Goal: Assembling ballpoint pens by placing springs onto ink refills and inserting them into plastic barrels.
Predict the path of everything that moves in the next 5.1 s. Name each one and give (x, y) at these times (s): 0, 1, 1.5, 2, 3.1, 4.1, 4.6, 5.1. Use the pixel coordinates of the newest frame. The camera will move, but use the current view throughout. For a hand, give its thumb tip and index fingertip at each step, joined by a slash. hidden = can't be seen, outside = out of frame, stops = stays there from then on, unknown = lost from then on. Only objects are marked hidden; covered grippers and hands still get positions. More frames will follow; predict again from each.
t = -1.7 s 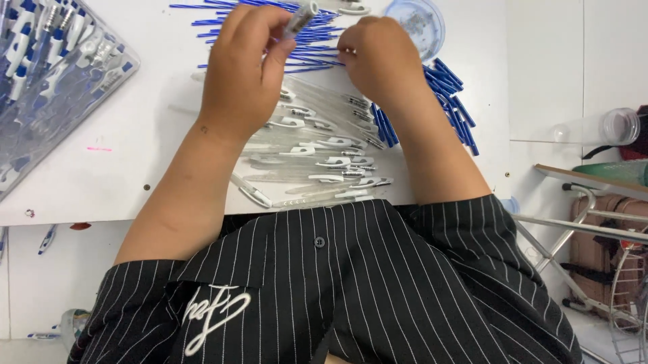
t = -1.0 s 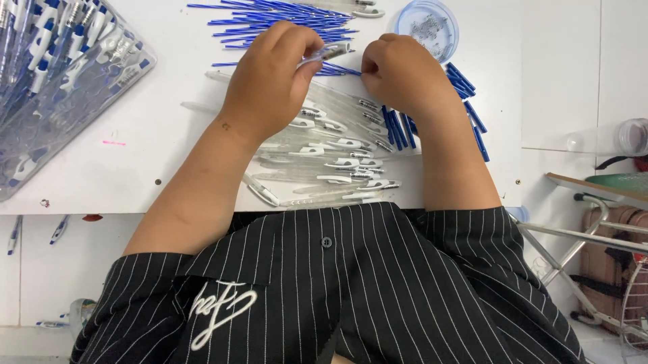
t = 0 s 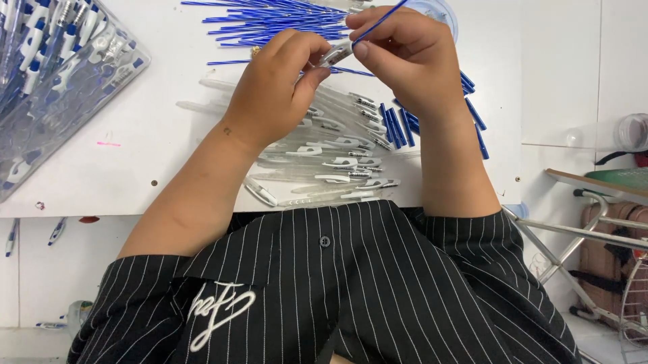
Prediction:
clear pen barrel with white clip: (322, 62) (325, 63) (323, 65) (324, 67) (327, 74) (335, 82) hidden hidden
dark blue pen plunger: hidden (400, 43) (387, 42) (390, 45) (355, 68) hidden hidden hidden
left hand: (324, 69)/(328, 55) (326, 71)/(330, 59) (326, 74)/(331, 60) (328, 75)/(331, 61) (331, 81)/(335, 68) (337, 89)/(338, 81) unknown
right hand: (357, 44)/(356, 36) (427, 35)/(437, 28) (414, 41)/(423, 33) (417, 36)/(422, 31) (372, 53)/(369, 81) (379, 45)/(377, 107) (473, 28)/(456, 48) (468, 33)/(461, 50)

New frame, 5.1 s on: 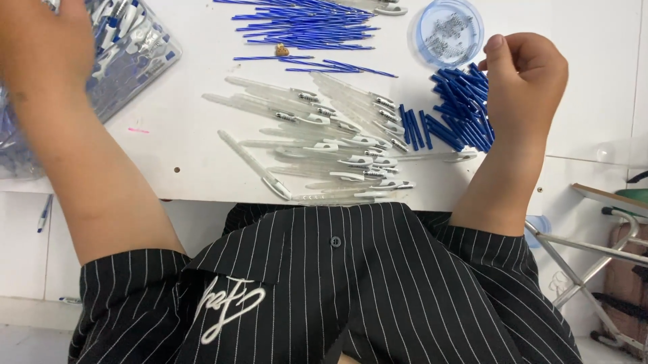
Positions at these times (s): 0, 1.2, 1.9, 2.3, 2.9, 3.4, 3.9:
clear pen barrel with white clip: (356, 89) (372, 88) (348, 31) (352, 36) (355, 41) (354, 47) (352, 37)
right hand: (496, 40)/(487, 57) (409, 72)/(404, 66) (490, 51)/(487, 56) (446, 41)/(447, 44) (463, 32)/(455, 38) (409, 64)/(405, 76) (393, 37)/(383, 60)

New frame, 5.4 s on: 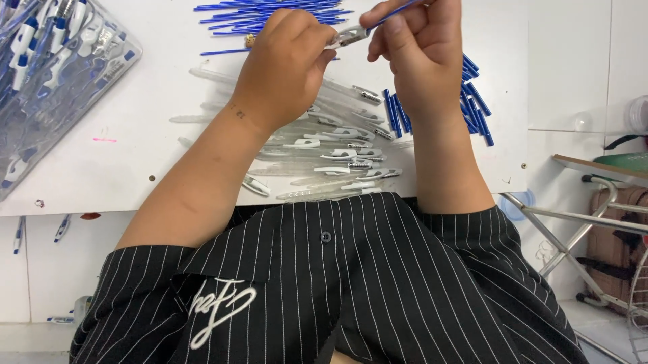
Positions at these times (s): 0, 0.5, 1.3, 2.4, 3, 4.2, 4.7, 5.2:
clear pen barrel with white clip: (334, 40) (334, 38) (333, 33) (333, 42) (337, 46) (341, 47) (342, 53) (339, 45)
thin blue ink refill: (393, 12) (386, 14) (337, 33) (338, 42) hidden hidden hidden hidden
dark blue pen plunger: (389, 109) (389, 109) (389, 109) (419, 14) (397, 22) (365, 43) (366, 47) (367, 37)
left hand: (328, 53)/(331, 42) (327, 51)/(330, 42) (324, 44)/(325, 38) (331, 54)/(328, 44) (333, 57)/(330, 46) (330, 59)/(330, 53) (334, 65)/(334, 58) (329, 57)/(326, 51)
right hand: (394, 16)/outside (379, 24)/(375, 12) (376, 82)/(391, 88) outside (416, 10)/(418, 13) (384, 22)/(385, 54) (386, 14)/(391, 78) (390, 27)/(388, 29)

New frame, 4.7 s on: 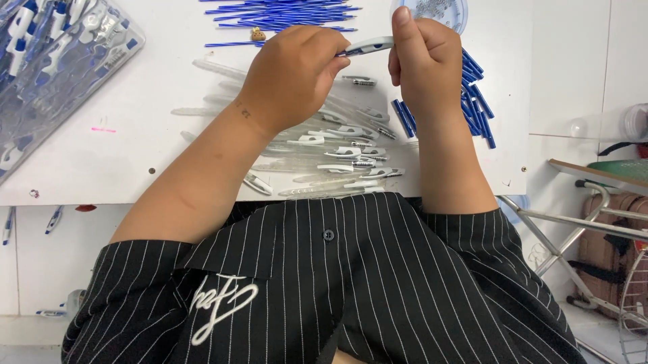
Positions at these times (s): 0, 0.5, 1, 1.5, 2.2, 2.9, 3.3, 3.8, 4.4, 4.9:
dark blue pen plunger: (380, 44) (382, 34) (383, 35) (384, 36) (384, 37) (383, 37) (387, 35) (392, 32) (379, 41) (384, 33)
right hand: (399, 12)/(400, 77) (401, 26)/(400, 27) (406, 26)/(400, 42) (408, 27)/(402, 33) (404, 26)/(400, 47) (401, 26)/(398, 29) (402, 23)/(398, 45) (414, 18)/(407, 33) (395, 27)/(393, 37) (402, 22)/(395, 32)

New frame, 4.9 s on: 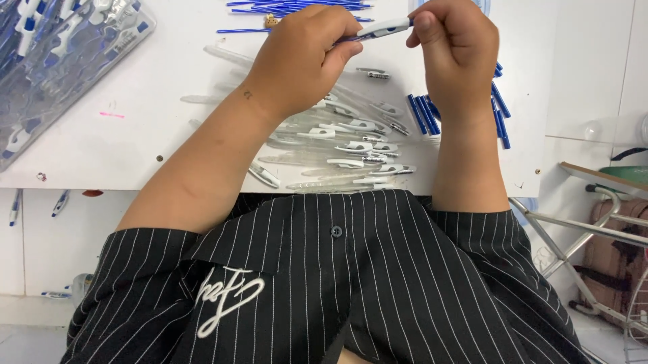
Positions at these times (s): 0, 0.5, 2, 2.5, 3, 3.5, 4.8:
clear pen barrel with white clip: (351, 72) (351, 72) (351, 72) (374, 71) (385, 30) (365, 30) (340, 14)
right hand: (422, 12)/(414, 23) (419, 11)/(421, 24) (526, 6)/(515, 11) (493, 30)/(488, 36) (473, 11)/(471, 6) (460, 16)/(463, 18) outside/(370, 1)

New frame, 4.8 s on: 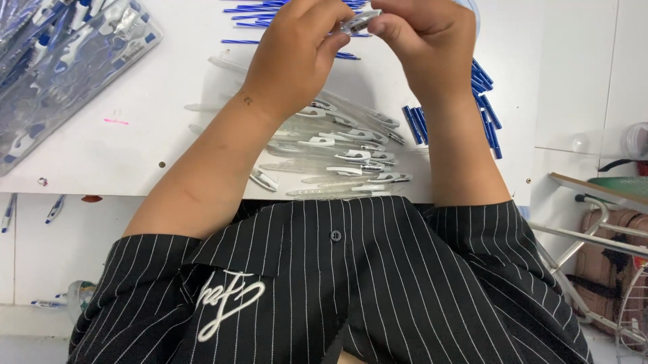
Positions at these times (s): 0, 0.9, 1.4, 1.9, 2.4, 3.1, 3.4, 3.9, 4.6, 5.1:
clear pen barrel with white clip: (346, 27) (338, 11) (353, 38) (351, 40) (347, 27) (356, 29) (368, 53) (367, 54) (361, 54) (363, 57)
thin blue ink refill: hidden hidden (421, 17) (404, 14) hidden hidden hidden hidden hidden hidden
dark blue pen plunger: (411, 124) (411, 124) (411, 124) (411, 124) (413, 126) (417, 51) (442, 20) (431, 19) (388, 46) (389, 49)
left hand: (343, 33)/(349, 26) (333, 18)/(337, 6) (349, 46)/(356, 31) (350, 48)/(356, 31) (340, 35)/(337, 29) (354, 44)/(353, 32) (369, 70)/(366, 49) (367, 71)/(365, 51) (361, 65)/(357, 56) (365, 67)/(360, 58)
right hand: (374, 10)/(371, 16) (375, 50)/(379, 51) (438, 7)/outside (395, 24)/(388, 9) (403, 110)/(414, 107) (434, 31)/(429, 37) (478, 6)/outside (463, 8)/outside (404, 31)/(401, 51) (406, 23)/(398, 75)

